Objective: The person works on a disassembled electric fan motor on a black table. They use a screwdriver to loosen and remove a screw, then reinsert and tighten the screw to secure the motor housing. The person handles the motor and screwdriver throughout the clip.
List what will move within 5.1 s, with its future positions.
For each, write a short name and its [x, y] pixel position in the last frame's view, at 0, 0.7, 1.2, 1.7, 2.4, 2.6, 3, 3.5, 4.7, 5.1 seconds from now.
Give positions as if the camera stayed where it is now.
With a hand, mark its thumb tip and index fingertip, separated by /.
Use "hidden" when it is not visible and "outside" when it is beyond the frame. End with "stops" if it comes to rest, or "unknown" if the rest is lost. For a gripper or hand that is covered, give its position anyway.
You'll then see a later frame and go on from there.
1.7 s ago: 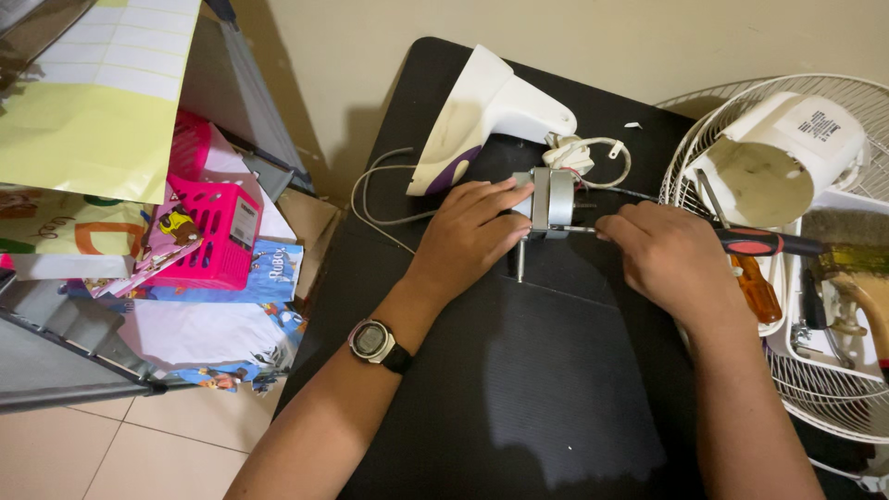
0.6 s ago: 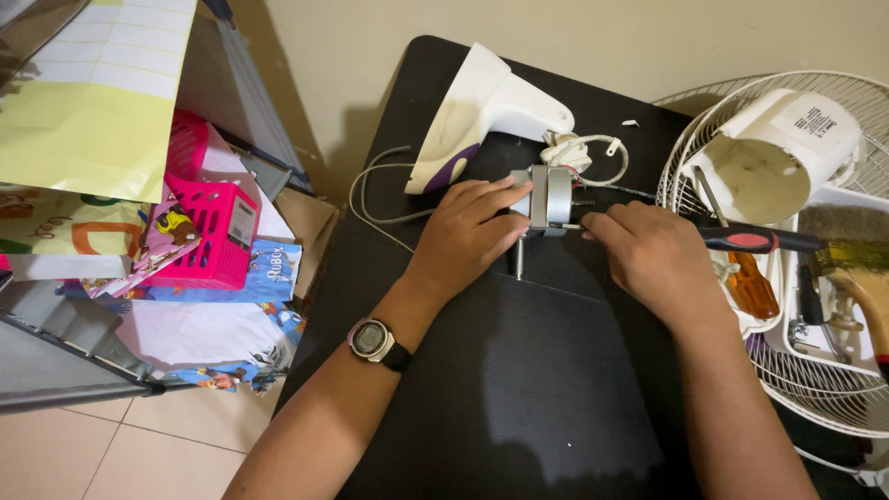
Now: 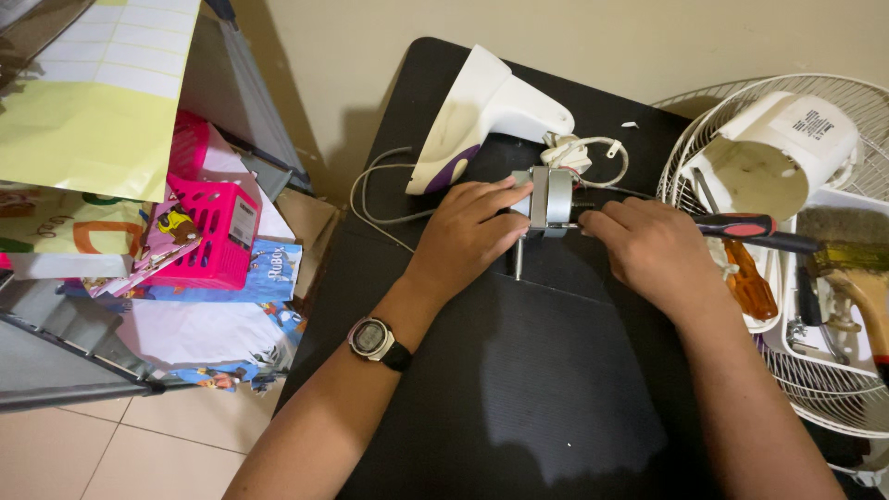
screwdriver with black and red handle: [675, 225] [674, 235] [677, 240] [678, 253] [665, 251] [678, 241] [670, 233] [668, 237] [654, 262] [649, 255]
left hand: [522, 233]/[522, 224] [522, 232]/[521, 223] [526, 237]/[522, 223] [563, 257]/[564, 241] [552, 242]/[551, 236] [544, 239]/[543, 214] [532, 234]/[526, 225] [531, 230]/[528, 220] [526, 225]/[526, 213] [524, 224]/[526, 218]
right hand: [603, 236]/[589, 224] [606, 237]/[589, 229] [618, 247]/[599, 230] [590, 263]/[589, 244] [635, 261]/[641, 242] [680, 249]/[671, 238] [665, 242]/[664, 233] [658, 250]/[655, 231] [635, 274]/[651, 250] [630, 268]/[643, 258]

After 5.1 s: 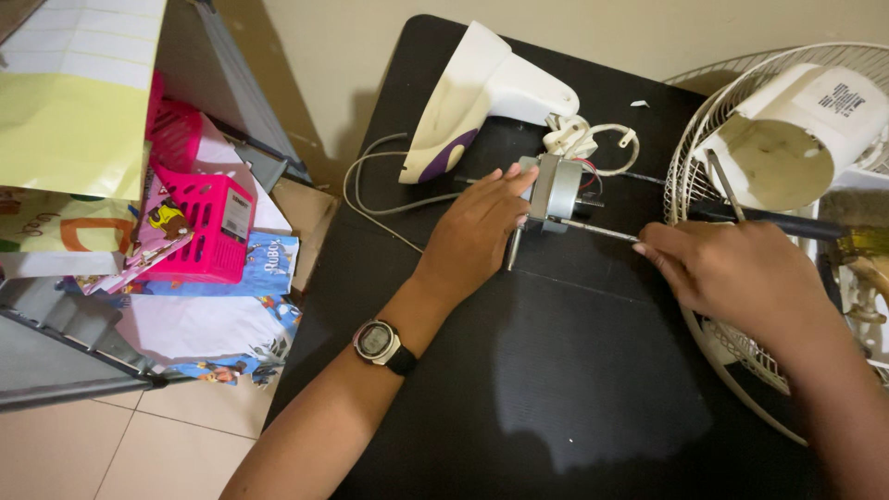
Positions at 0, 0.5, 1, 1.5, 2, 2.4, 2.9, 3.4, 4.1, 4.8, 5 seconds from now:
screwdriver with black and red handle: [658, 244] [668, 250] [673, 248] [662, 248] [646, 262] [652, 263] [683, 261] [694, 258] [682, 258] [673, 262] [672, 265]
grey metal fan motor: [550, 192] [556, 193] [556, 194] [553, 193] [557, 194] [556, 194] [561, 190] [574, 192] [565, 192] stops
left hand: [524, 213]/[527, 207] [528, 216]/[528, 208] [540, 232]/[549, 169] [541, 236]/[545, 168] [539, 234]/[545, 172] [538, 237]/[551, 178] [534, 216]/[530, 206] [548, 218]/[548, 212] [540, 212]/[538, 205] stops
right hand: [637, 258]/[651, 247] [634, 266]/[644, 233] [696, 267]/[631, 221] [712, 259]/[625, 220] [676, 299]/[624, 243] [665, 293]/[632, 243] [674, 287]/[686, 256] [694, 284]/[703, 253] [677, 280]/[679, 249] [667, 285]/[676, 257] [662, 282]/[663, 259]

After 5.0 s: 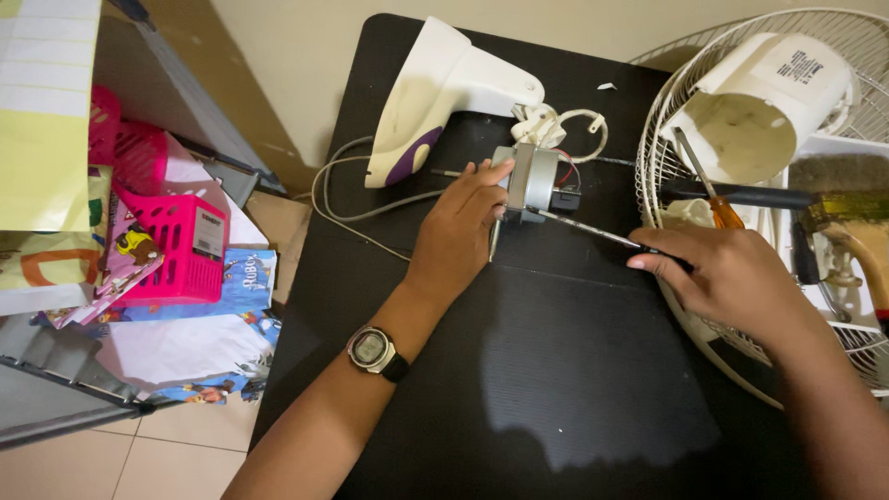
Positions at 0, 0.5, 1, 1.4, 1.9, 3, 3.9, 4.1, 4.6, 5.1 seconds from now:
screwdriver with black and red handle: [643, 247] [643, 241] [643, 244] [641, 244] [642, 242] [643, 242] [640, 239] [642, 241] [656, 257] [602, 236]
right hand: [634, 265]/[634, 241] [649, 259]/[648, 249] [628, 257]/[635, 246] [636, 265]/[633, 247] [629, 255]/[631, 242] [631, 254]/[634, 246] [629, 249]/[628, 236] [637, 251]/[625, 239] [655, 279]/[659, 243] [589, 284]/[607, 237]

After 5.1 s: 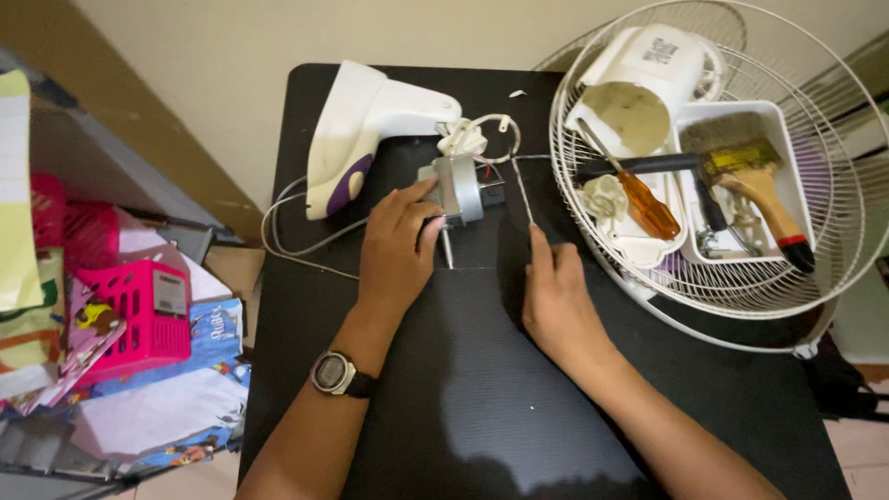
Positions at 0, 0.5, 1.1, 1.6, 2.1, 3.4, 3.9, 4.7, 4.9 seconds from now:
screwdriver with black and red handle: [532, 226] [532, 214] [517, 212] stops
grey metal fan motor: [454, 190] [454, 190] [452, 188] [450, 186] [453, 187] [438, 182] stops
left hand: [441, 219]/[435, 210] [443, 223]/[437, 212] [440, 221]/[434, 210] [441, 221]/[433, 210] [443, 221]/[437, 213] [689, 251]/[702, 232] [678, 244]/[682, 227] [678, 243]/[682, 225] [678, 238]/[691, 220]
right hand: [529, 272]/[535, 227] [530, 273]/[535, 208] [482, 228]/[481, 199] [467, 218]/[465, 204] [469, 215]/[469, 203] [705, 232]/[700, 216] [688, 221]/[682, 209] [695, 200]/[697, 195] [698, 187]/[693, 179]

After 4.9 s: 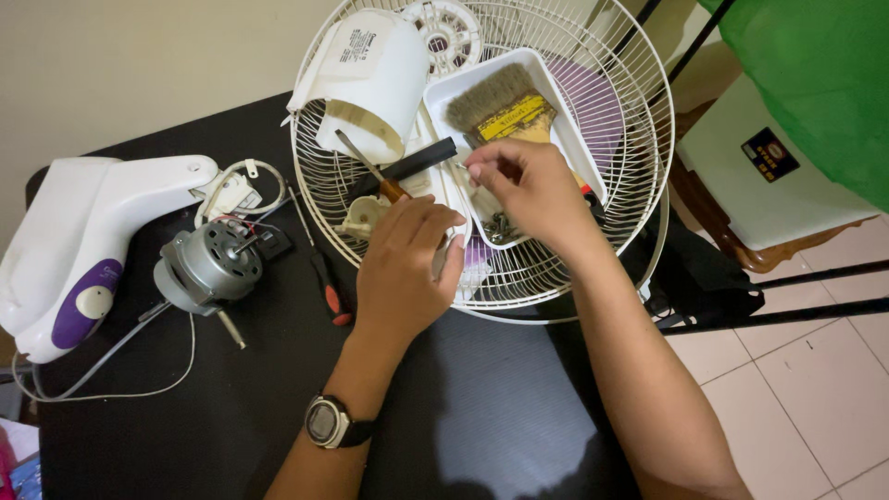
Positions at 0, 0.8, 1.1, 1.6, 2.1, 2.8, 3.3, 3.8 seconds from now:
small silver screw: [467, 169] [421, 201] [358, 234] [234, 294] [255, 289] [257, 288] [259, 287] [275, 281]
left hand: [458, 239]/[457, 219] [411, 225]/[396, 204] [356, 250]/[341, 228] [219, 310]/[203, 298] [236, 304]/[223, 295] [240, 307]/[226, 295] [243, 308]/[225, 297] [241, 310]/[217, 289]
right hand: [474, 173]/[470, 165] [438, 204]/[438, 183] [376, 233]/[370, 205] [263, 290]/[259, 280] [285, 285]/[273, 274] [286, 282]/[276, 270] [287, 278]/[279, 270] [291, 277]/[282, 267]

